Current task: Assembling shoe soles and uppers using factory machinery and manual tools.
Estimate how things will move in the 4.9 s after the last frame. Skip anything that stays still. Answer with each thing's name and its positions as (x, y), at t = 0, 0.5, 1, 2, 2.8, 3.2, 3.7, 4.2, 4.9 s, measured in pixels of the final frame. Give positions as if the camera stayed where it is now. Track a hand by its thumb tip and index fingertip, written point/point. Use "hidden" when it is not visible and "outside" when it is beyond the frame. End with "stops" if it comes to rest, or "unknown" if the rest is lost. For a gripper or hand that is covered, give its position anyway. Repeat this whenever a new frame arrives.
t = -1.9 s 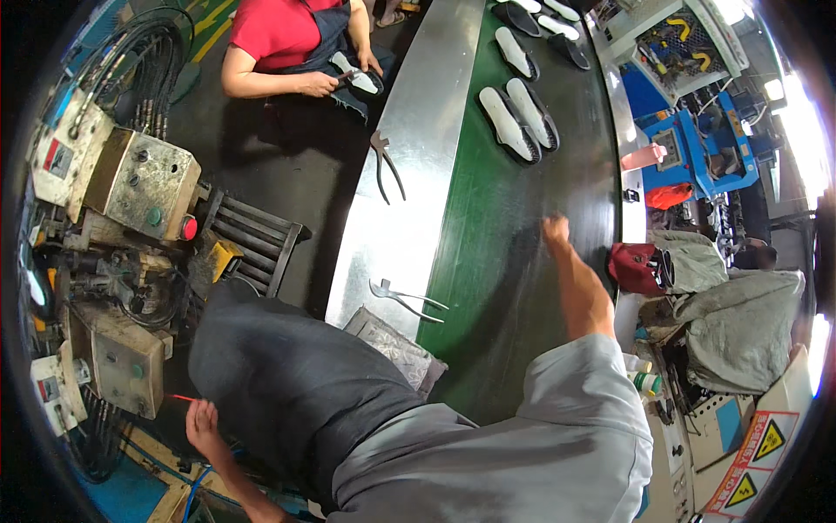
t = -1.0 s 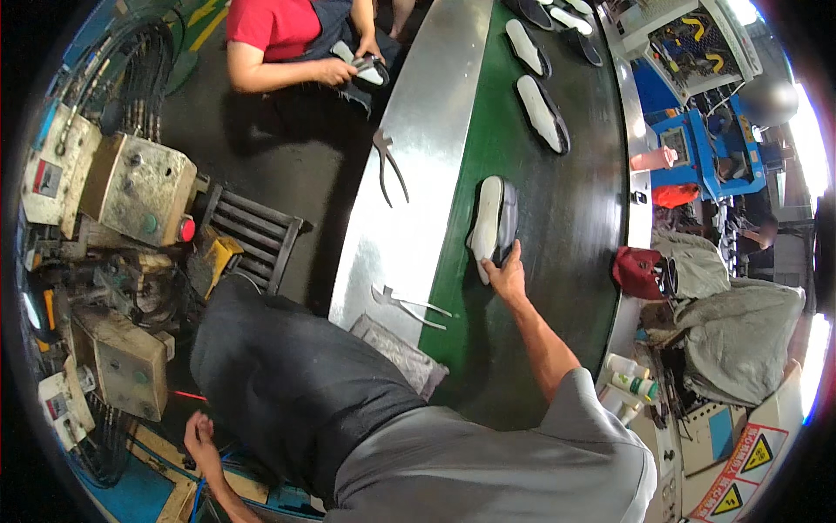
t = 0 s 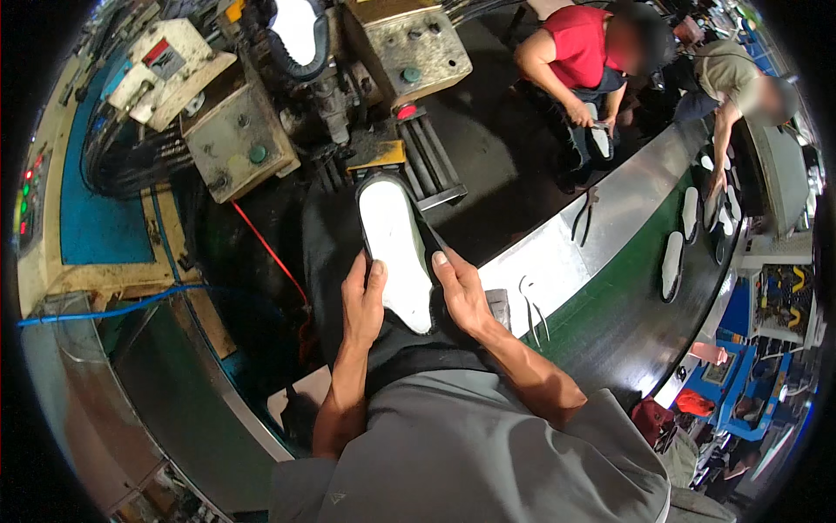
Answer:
black shoe with white insole: (396, 252) (387, 281) (391, 284) (401, 282) (413, 282) (413, 270) (409, 253) (451, 203) (299, 4)
black shoe with white insole: (298, 33) (298, 33) (298, 33) (298, 33) (298, 33) (298, 33) (298, 33) (298, 33) (225, 135)
left hand: (380, 261)/(383, 246) (345, 230)/(348, 205) (363, 242)/(358, 212) (366, 237)/(371, 207) (387, 231)/(385, 217) (402, 294)/(390, 270) (408, 305)/(397, 266) (264, 113)/(271, 107) (209, 201)/(223, 167)
right hand: (439, 257)/(431, 252) (419, 290)/(420, 260) (368, 270)/(381, 208) (378, 262)/(375, 199) (401, 234)/(396, 201) (434, 293)/(445, 258) (429, 332)/(415, 278) (457, 286)/(454, 235) (311, 81)/(296, 39)

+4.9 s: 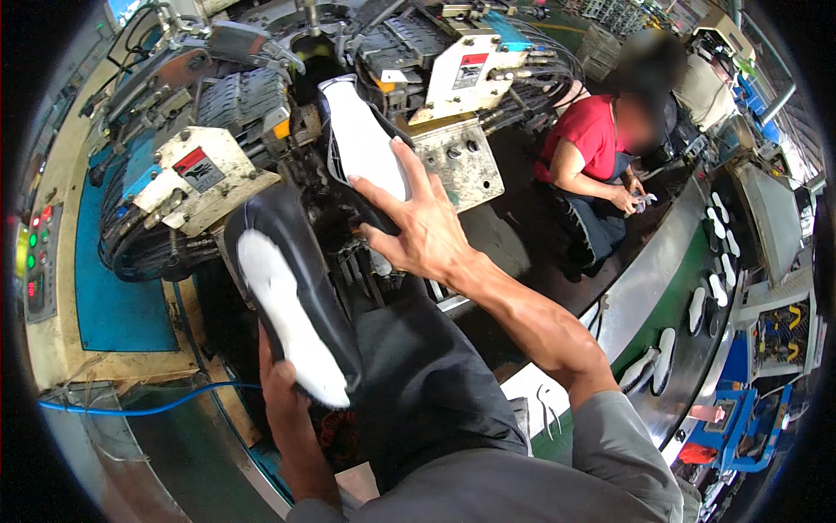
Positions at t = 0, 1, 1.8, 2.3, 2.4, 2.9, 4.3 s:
black shoe with white insole: (366, 146) (332, 110) (343, 118) stops
black shoe with white insole: (293, 298) (354, 359) (357, 330) (381, 368) (402, 384) (430, 390) (439, 395)
silver lasting pliers: (546, 408) (546, 408) (546, 408) (546, 408) (546, 408) (549, 399) (487, 395)
left hand: (283, 364)/(275, 304) (329, 391)/(345, 350) (343, 364)/(341, 324) (376, 397)/(353, 356) (360, 391)/(330, 358) (433, 401)/(420, 358) (456, 374)/(446, 356)
right hand: (375, 236)/(359, 185) (328, 179)/(315, 134) (342, 198)/(338, 158) (426, 426)/(423, 365) (450, 425)/(438, 367) (537, 382)/(550, 367) (478, 406)/(488, 407)

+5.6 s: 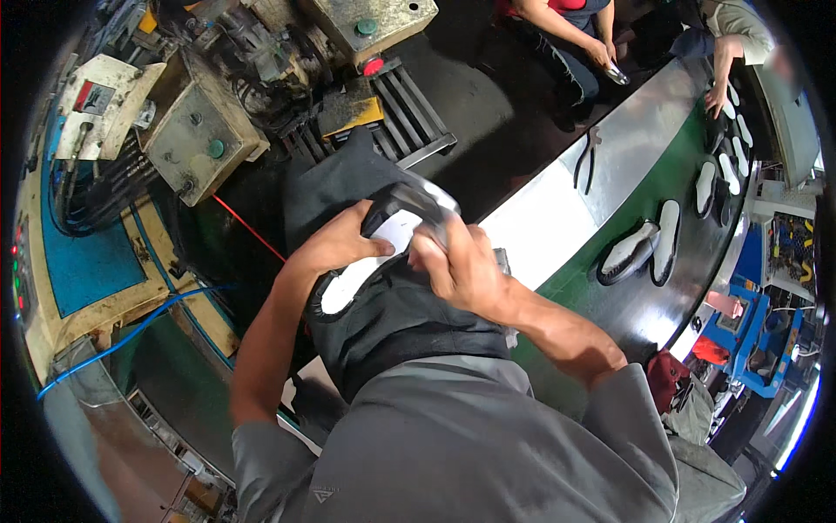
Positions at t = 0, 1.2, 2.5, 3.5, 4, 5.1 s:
black shoe with white insole: outside outside outside (221, 23) (309, 194) (339, 236)
black shoe with white insole: (370, 258) (384, 224) (217, 354) hidden hidden hidden
silver lasting pliers: (428, 213) (436, 199) (382, 223) (370, 226) (424, 203) (364, 237)
left hand: (388, 251)/(378, 213) (336, 202)/(323, 167) (233, 358)/(214, 363) (194, 22)/(213, 19) (287, 196)/(314, 175) (374, 270)/(326, 225)
right hand: (407, 248)/(428, 246) (427, 234)/(442, 221) (416, 246)/(417, 234) (392, 254)/(397, 236) (444, 231)/(447, 216) (407, 251)/(408, 228)

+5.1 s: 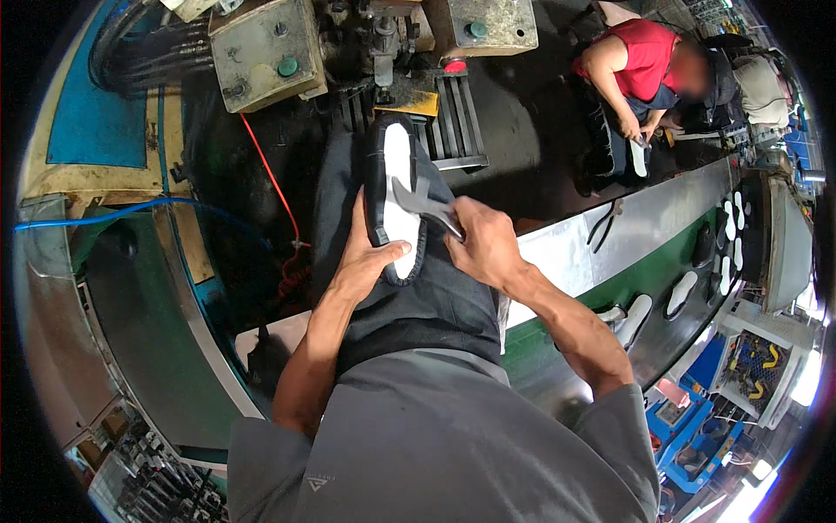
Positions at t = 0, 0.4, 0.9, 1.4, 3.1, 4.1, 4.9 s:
black shoe with white insole: (396, 199) (399, 198) (262, 243) (125, 262) hidden hidden hidden
black shoe with white insole: (610, 318) (610, 318) (610, 318) (610, 318) (448, 218) (487, 93) outside
silver lasting pliers: (426, 209) (435, 214) (470, 196) (532, 219) hidden (551, 267) (551, 267)
left hand: (405, 247)/(372, 186) (412, 253)/(376, 189) (282, 284)/(267, 244) (183, 249)/(169, 233) (406, 134)/(402, 135) (387, 84)/(393, 84) (388, 120)/(387, 106)
right hand: (445, 241)/(454, 220) (445, 235)/(457, 217) (471, 232)/(472, 227) (507, 231)/(508, 232) (434, 281)/(441, 220) (469, 227)/(462, 162) outside

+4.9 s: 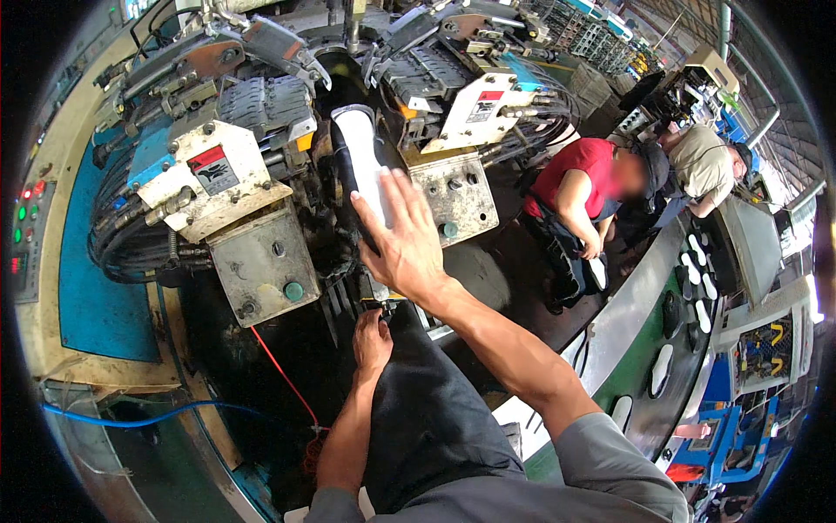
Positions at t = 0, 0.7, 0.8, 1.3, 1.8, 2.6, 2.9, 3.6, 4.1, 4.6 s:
black shoe with white insole: (366, 170) (357, 100) (355, 96) (371, 90) (408, 134) stops
black shoe with white insole: (620, 414) (620, 414) (620, 414) (620, 414) (620, 414) (584, 417) (547, 389) (486, 466) (493, 462) (489, 456)
left hand: (384, 322)/(381, 309) (374, 325)/(374, 313) (375, 325)/(374, 313) (369, 329)/(372, 321) (348, 318)/(352, 311) (523, 405)/(524, 378) (514, 383)/(501, 366) (431, 417)/(417, 380) (435, 411)/(421, 383) (421, 422)/(418, 388)
right hand: (368, 242)/(357, 193) (333, 148)/(332, 105) (330, 144)/(330, 100) (320, 134)/(322, 115) (568, 450)/(583, 439) (576, 423)/(575, 418) (538, 396)/(521, 376) (441, 441)/(441, 384) (437, 433)/(444, 385) (465, 423)/(443, 370)

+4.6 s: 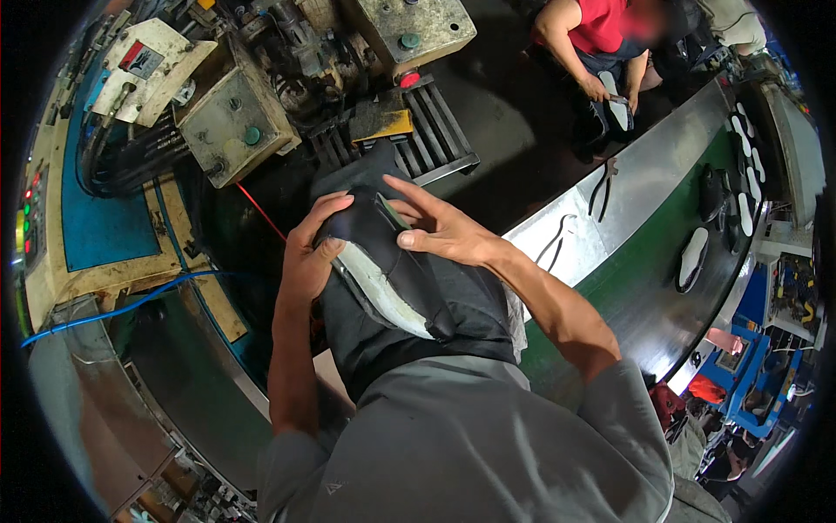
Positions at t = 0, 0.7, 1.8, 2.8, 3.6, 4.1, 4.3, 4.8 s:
black shoe with white insole: outside outside outside (248, 189) (289, 222) (293, 179) (294, 171) (263, 167)
black shoe with white insole: (387, 272) (415, 256) (411, 224) outside outside outside outside hidden
left hand: (345, 237)/(350, 200) (368, 203)/(376, 182) (401, 262)/(399, 234) (242, 224)/(284, 205) (281, 236)/(303, 226) (283, 208)/(305, 201) (287, 201)/(306, 192) (267, 188)/(293, 181)
right hand: (398, 239)/(387, 179) (398, 215)/(391, 174) (447, 303)/(423, 253) (291, 57)/(276, 18) (290, 70)/(263, 30) (253, 6)/outside outside (274, 57)/(278, 9)

